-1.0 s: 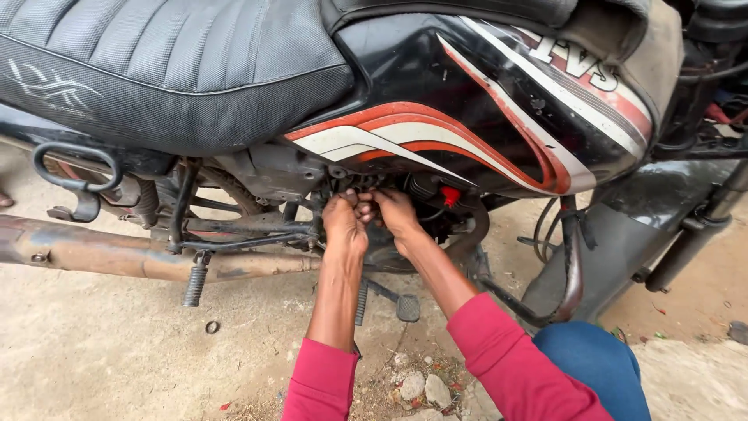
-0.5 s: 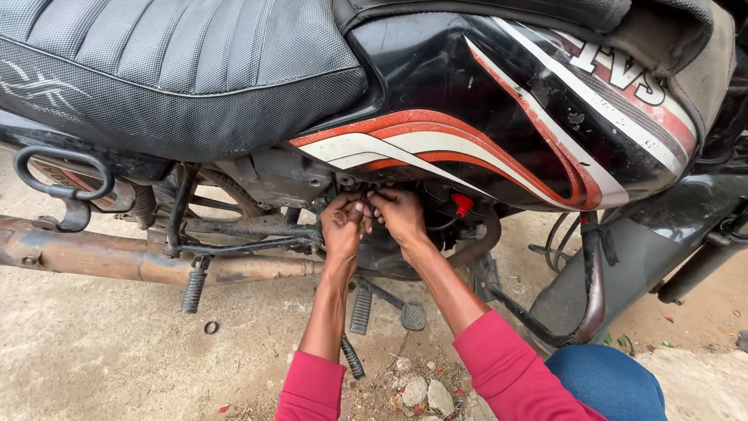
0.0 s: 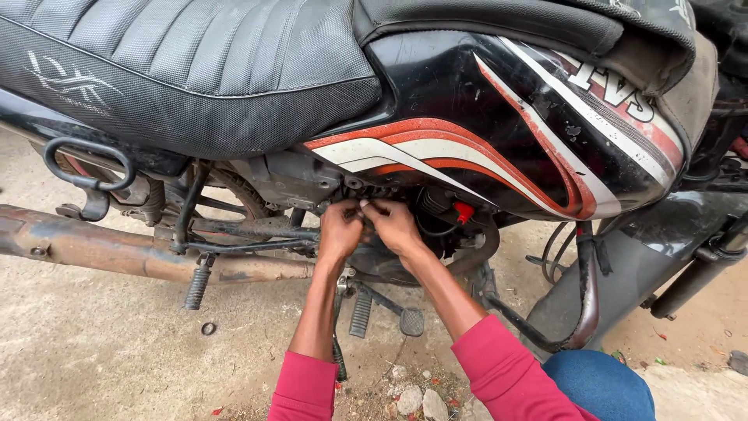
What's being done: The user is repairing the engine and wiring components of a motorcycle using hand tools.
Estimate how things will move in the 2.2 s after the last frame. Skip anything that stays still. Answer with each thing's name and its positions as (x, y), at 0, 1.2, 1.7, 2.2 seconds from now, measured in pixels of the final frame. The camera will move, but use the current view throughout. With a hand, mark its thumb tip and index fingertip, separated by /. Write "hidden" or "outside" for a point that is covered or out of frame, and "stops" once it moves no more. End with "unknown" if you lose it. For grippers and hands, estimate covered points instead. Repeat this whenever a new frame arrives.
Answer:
left hand: (358, 207)/(362, 205) (369, 196)/(372, 187) (372, 194)/(375, 184) (376, 192)/(376, 179)
right hand: (364, 205)/(362, 210) (370, 196)/(375, 207) (360, 191)/(370, 198) (364, 185)/(375, 188)

